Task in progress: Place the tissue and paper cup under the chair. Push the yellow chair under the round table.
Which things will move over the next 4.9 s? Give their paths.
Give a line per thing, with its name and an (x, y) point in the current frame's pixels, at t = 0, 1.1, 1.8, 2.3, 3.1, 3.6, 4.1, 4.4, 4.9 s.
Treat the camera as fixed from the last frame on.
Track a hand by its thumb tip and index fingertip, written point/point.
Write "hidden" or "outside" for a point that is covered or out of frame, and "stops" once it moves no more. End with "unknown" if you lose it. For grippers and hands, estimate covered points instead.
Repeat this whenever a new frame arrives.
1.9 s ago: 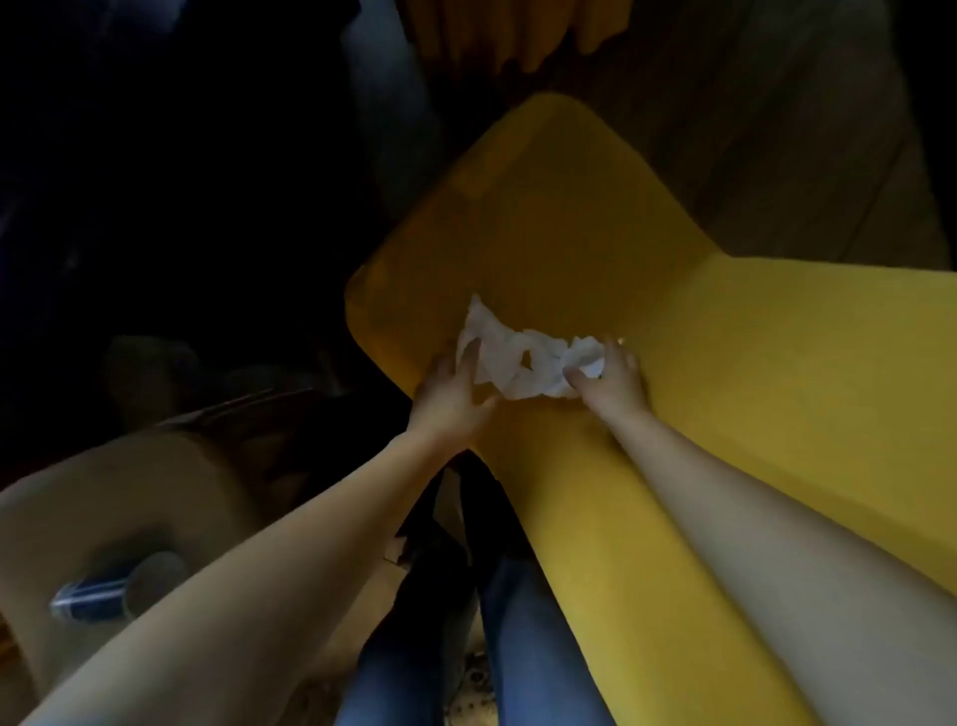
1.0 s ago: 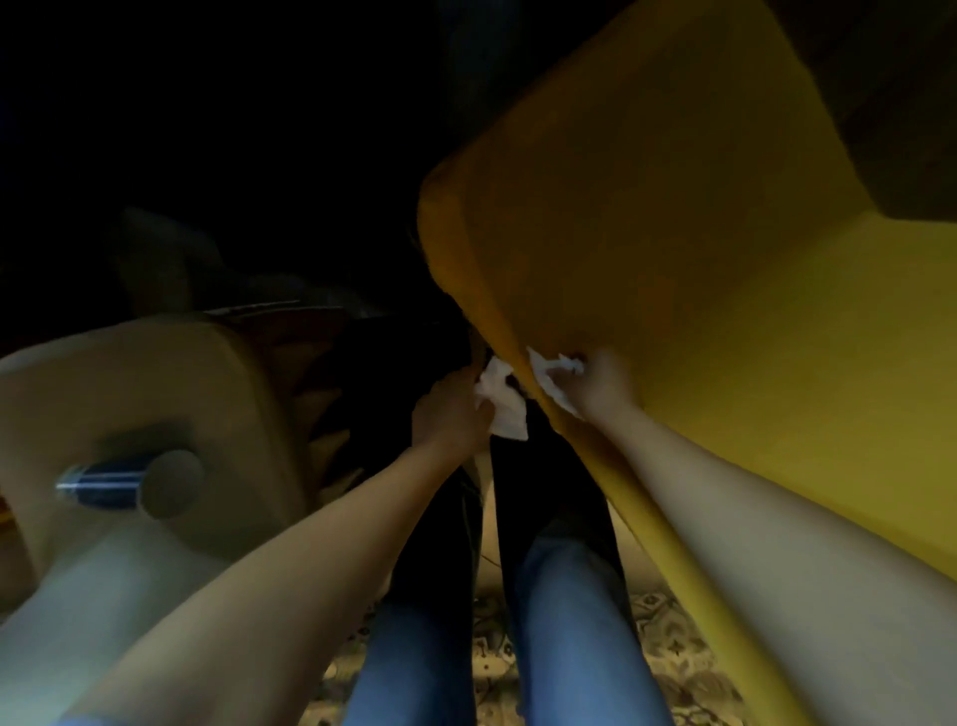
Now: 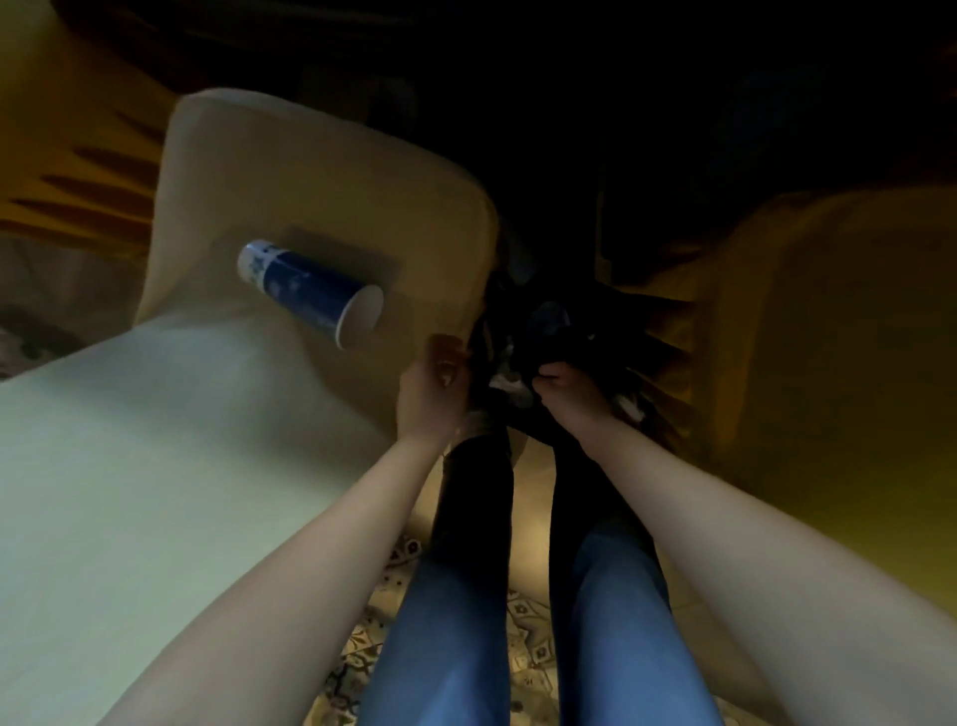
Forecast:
blue paper cup: (309, 290) (418, 318) (554, 381) (554, 334) (554, 334) (554, 334) (554, 334) (554, 334) hidden
yellow covered chair: (845, 419) (845, 419) (845, 419) (845, 419) (845, 419) (845, 419) (896, 430) (922, 413) outside
left hand: (461, 362)/(461, 348) (329, 310)/(329, 316) (519, 424)/(498, 406) (605, 453)/(565, 408) outside unknown
right hand: (533, 374)/(534, 369) (456, 328)/(450, 339) (600, 385)/(601, 351) (625, 435)/(636, 392) outside unknown

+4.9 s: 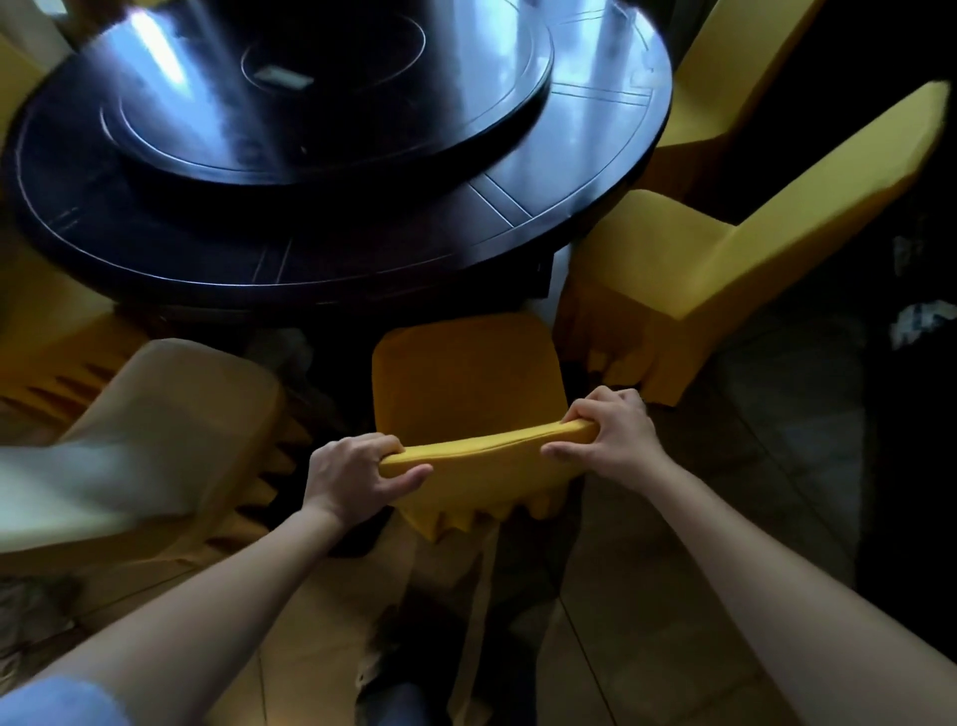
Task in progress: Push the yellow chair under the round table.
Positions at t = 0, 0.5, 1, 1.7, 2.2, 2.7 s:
yellow covered chair: (476, 434) (471, 384) (472, 348) (458, 332) (529, 298) (500, 290)
left hand: (429, 461)/(402, 453) (424, 362)/(400, 376) (427, 305)/(405, 328) (430, 299)/(407, 321) (503, 267)/(492, 257) (683, 267)/(676, 220)
right hand: (545, 445)/(560, 427) (527, 352)/(541, 340) (522, 293)/(536, 294) (517, 287)/(535, 281) (601, 254)/(603, 221) (731, 276)/(747, 238)

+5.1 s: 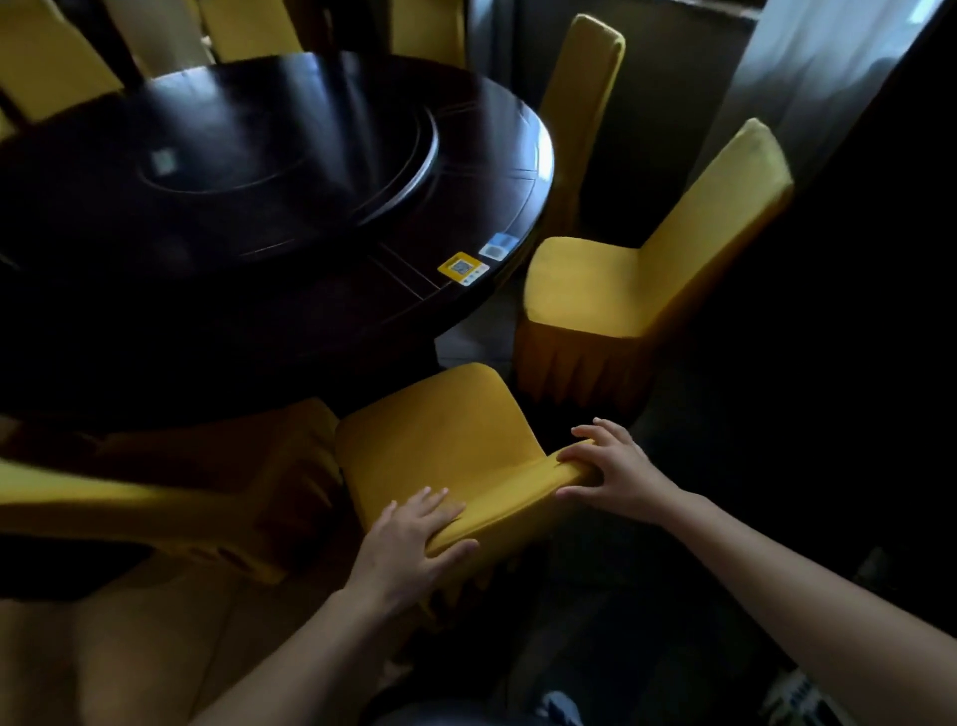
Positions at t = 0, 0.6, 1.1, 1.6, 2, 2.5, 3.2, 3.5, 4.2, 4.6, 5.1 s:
yellow covered chair: (471, 472) (470, 481) (459, 465) (445, 442) (439, 425) (434, 423) (436, 423) (439, 366) stops
left hand: (473, 540)/(464, 494) (469, 539)/(451, 510) (452, 490)/(423, 479) (429, 438)/(403, 438) (403, 399)/(379, 403) (391, 385)/(371, 392) (405, 374)/(397, 382) (511, 359)/(497, 326) (761, 307)/(752, 262) (808, 274)/(800, 230) (824, 197)/(812, 161)
right hand: (555, 491)/(554, 455) (558, 484)/(554, 458) (535, 445)/(536, 423) (508, 399)/(514, 386) (479, 369)/(490, 360) (466, 357)/(479, 350) (477, 368)/(488, 329) (526, 361)/(543, 319) (792, 312)/(820, 279) (834, 298)/(865, 271) (857, 216)/(875, 194)

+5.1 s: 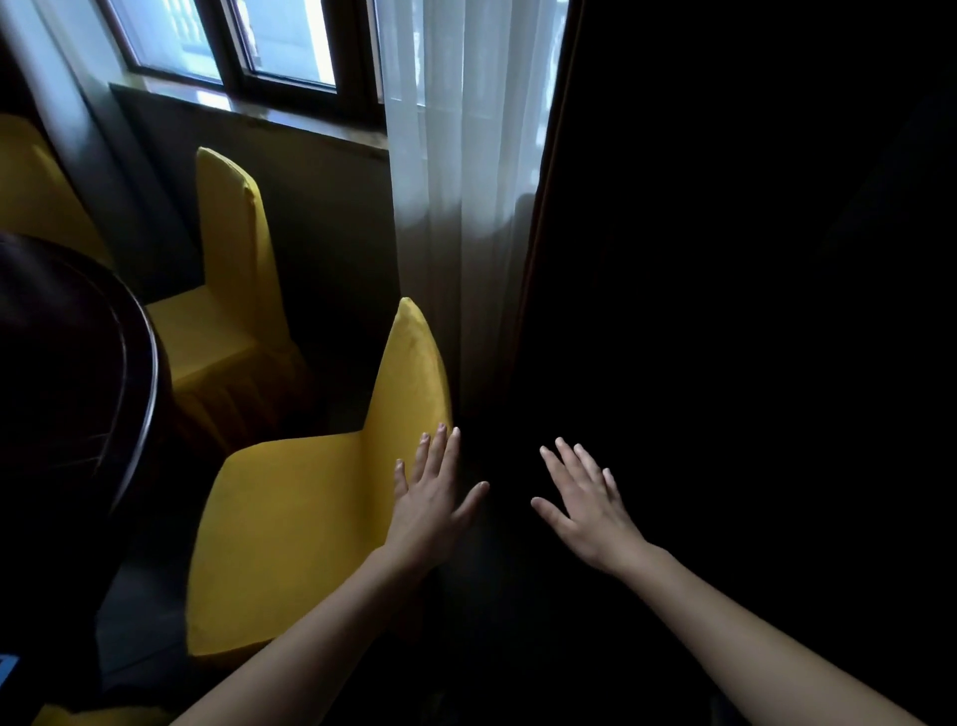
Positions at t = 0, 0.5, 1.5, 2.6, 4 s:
yellow covered chair: (336, 494) (336, 494) (354, 480) (295, 493) (235, 507)
left hand: (483, 479)/(452, 423) (435, 417)/(401, 380) (447, 394)/(413, 412) (351, 395)/(320, 437) (223, 430)/(210, 466)
right hand: (534, 494)/(547, 442) (468, 407)/(470, 366) (439, 360)/(412, 346) (356, 371)/(332, 361) (239, 386)/(226, 379)

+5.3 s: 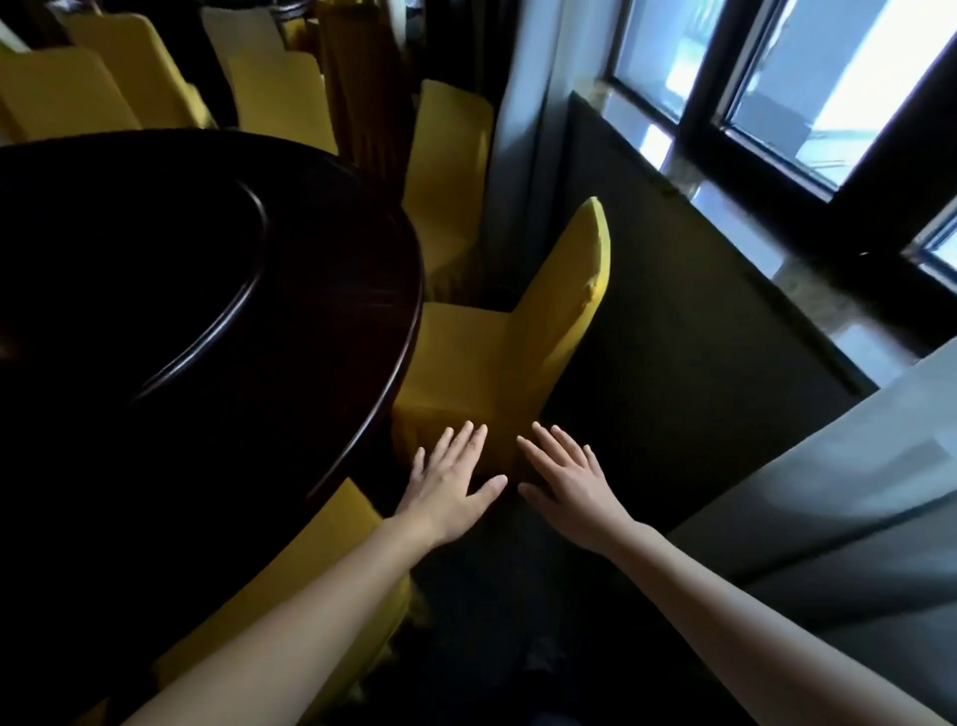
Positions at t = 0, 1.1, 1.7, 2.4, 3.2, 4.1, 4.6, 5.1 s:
yellow covered chair: (508, 352) (508, 352) (508, 352) (509, 351) (477, 351) (444, 360) (450, 345) (449, 366)
left hand: (502, 471)/(483, 421) (595, 291)/(574, 272) (603, 255)/(582, 251) (616, 254)/(589, 246) (561, 265)/(537, 263) (503, 255)/(476, 271) (497, 266)/(477, 276) (502, 227)/(481, 229)
right hand: (520, 482)/(521, 432) (623, 281)/(621, 252) (618, 246)/(597, 223) (604, 246)/(574, 224) (557, 251)/(532, 233) (499, 254)/(475, 237) (501, 251)/(489, 217) (505, 221)/(494, 199)

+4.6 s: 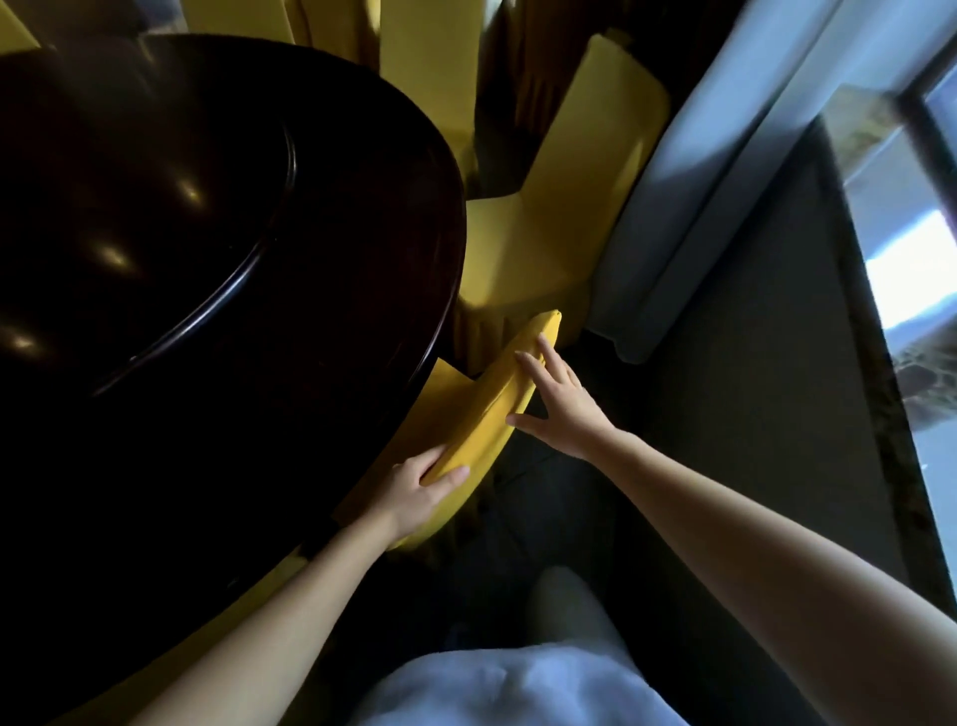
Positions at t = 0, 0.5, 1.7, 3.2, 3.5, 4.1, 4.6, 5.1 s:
yellow covered chair: (467, 427) (454, 452) (439, 334) stops
yellow covered chair: (546, 210) (546, 210) (546, 210) (546, 210) (554, 206) (544, 203) (506, 210) (488, 212)
left hand: (469, 463)/(454, 442) (521, 384)/(501, 359) (679, 184)/(665, 156) (673, 93)/(649, 70) (672, 88)/(640, 68) (659, 93)/(640, 74) (602, 106)/(582, 90) (574, 98)/(554, 87)
right hand: (508, 420)/(519, 349) (540, 367)/(544, 316) (695, 181)/(705, 151) (648, 75)/(639, 43) (645, 84)/(613, 51) (637, 89)/(603, 56) (588, 102)/(559, 57) (556, 102)/(525, 58)

